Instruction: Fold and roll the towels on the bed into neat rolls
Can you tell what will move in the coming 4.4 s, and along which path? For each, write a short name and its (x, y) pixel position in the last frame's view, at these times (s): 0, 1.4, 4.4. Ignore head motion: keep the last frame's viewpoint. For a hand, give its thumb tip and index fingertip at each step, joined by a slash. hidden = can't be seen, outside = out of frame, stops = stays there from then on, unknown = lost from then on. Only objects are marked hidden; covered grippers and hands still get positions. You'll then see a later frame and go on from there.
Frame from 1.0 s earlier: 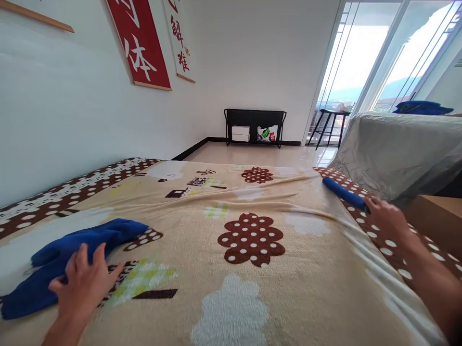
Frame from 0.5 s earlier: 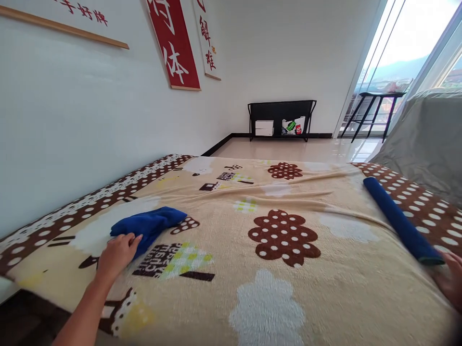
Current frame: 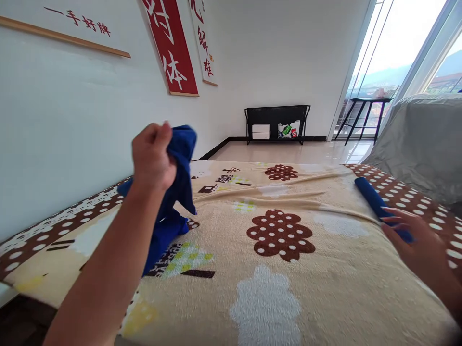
blue towel: (175, 173) (316, 257) (284, 269)
left hand: (170, 123)/(163, 149) (273, 228)/(249, 218) (179, 270)/(198, 254)

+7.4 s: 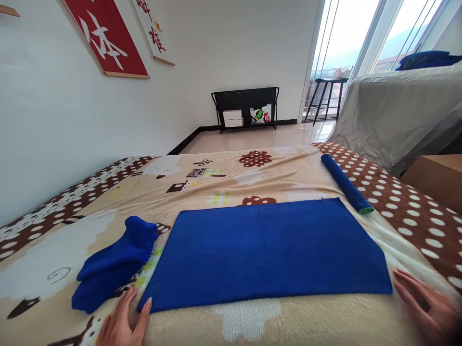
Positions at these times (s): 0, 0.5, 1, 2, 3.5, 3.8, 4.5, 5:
left hand: (148, 300)/(139, 286) (145, 295)/(140, 308) (169, 281)/(169, 272) (259, 228)/(259, 212) (191, 295)/(192, 267) (262, 219)/(261, 206) (196, 221)/(192, 212) (208, 268)/(210, 247)

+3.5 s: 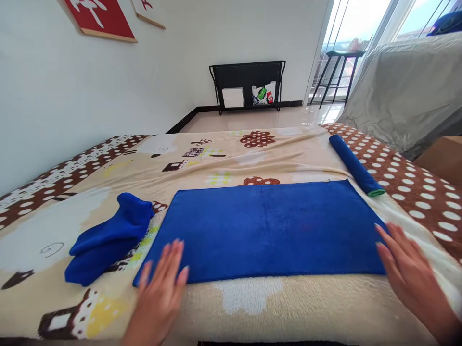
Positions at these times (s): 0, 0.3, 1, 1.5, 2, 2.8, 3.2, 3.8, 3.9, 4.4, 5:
blue towel: (266, 229) (266, 229) (266, 229) (266, 229) (266, 229) (266, 229) (266, 231) (328, 223) (351, 195) (262, 176) (261, 225)
left hand: (188, 271)/(189, 244) (264, 198)/(263, 185) (193, 200)/(189, 191) (206, 246)/(208, 226) (178, 262)/(179, 234) (263, 187)/(260, 181) (262, 179)/(258, 173) (204, 86)/(201, 86) (165, 52)/(159, 47) (166, 81)/(170, 95) (206, 281)/(206, 272)
right hand: (360, 240)/(357, 216) (256, 196)/(257, 187) (331, 190)/(330, 181) (339, 240)/(336, 218) (372, 275)/(376, 249) (282, 280)/(270, 272) (284, 294)/(272, 283) unknown

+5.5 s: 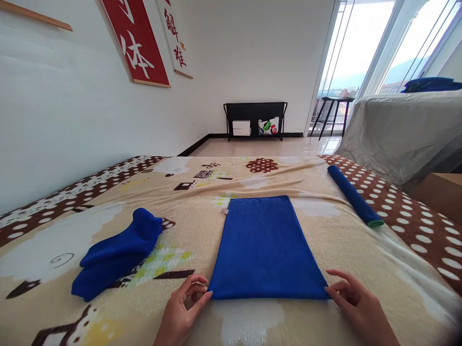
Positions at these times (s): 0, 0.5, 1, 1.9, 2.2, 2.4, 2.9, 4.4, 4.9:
blue towel: (263, 246) (264, 248) (265, 251) (266, 252) stops
left hand: (213, 291)/(209, 286) (211, 300)/(209, 291) (209, 297)/(203, 294) (208, 301)/(201, 307) (202, 312)/(202, 315) (217, 318)/(227, 307) (230, 323)/(229, 289) (258, 280)/(257, 251) (252, 224)/(250, 212)
right hand: (326, 291)/(324, 274) (329, 300)/(325, 283) (330, 302)/(328, 280) (333, 300)/(331, 284) (340, 309)/(332, 286) (329, 304)/(316, 281) (320, 325)/(314, 287) (277, 276)/(269, 252) (275, 223)/(272, 211)

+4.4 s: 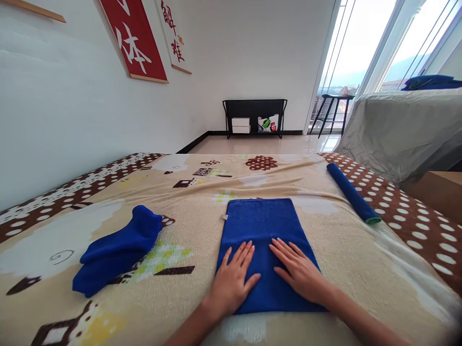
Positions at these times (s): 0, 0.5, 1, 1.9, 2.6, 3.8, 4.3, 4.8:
left hand: (258, 275)/(257, 247) (253, 221)/(250, 209) (235, 201)/(233, 198) (232, 197)/(233, 195) (245, 204)/(240, 196) (211, 302)/(230, 280) (204, 309)/(223, 300) (206, 292)/(213, 295)
right hand: (276, 272)/(269, 248) (275, 220)/(271, 208) (284, 200)/(285, 198) (285, 195)/(286, 194) (274, 204)/(278, 196) (322, 306)/(313, 279) (325, 307)/(313, 296) (325, 288)/(326, 293)

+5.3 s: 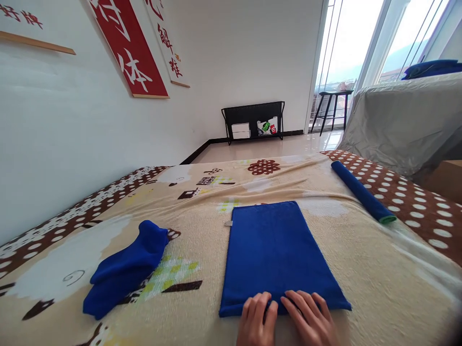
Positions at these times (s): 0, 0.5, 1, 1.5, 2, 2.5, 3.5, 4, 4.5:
left hand: (260, 314)/(273, 306) (228, 319)/(232, 305) (216, 327)/(220, 326) (253, 311)/(260, 301) (268, 332)/(266, 303) (260, 318)/(265, 288) (223, 313)/(230, 292) stops
right hand: (302, 316)/(284, 303) (337, 309)/(332, 296) (348, 317)/(350, 315) (311, 310)/(300, 301) (316, 324)/(298, 295) (300, 317)/(288, 289) (336, 307)/(321, 281) stops

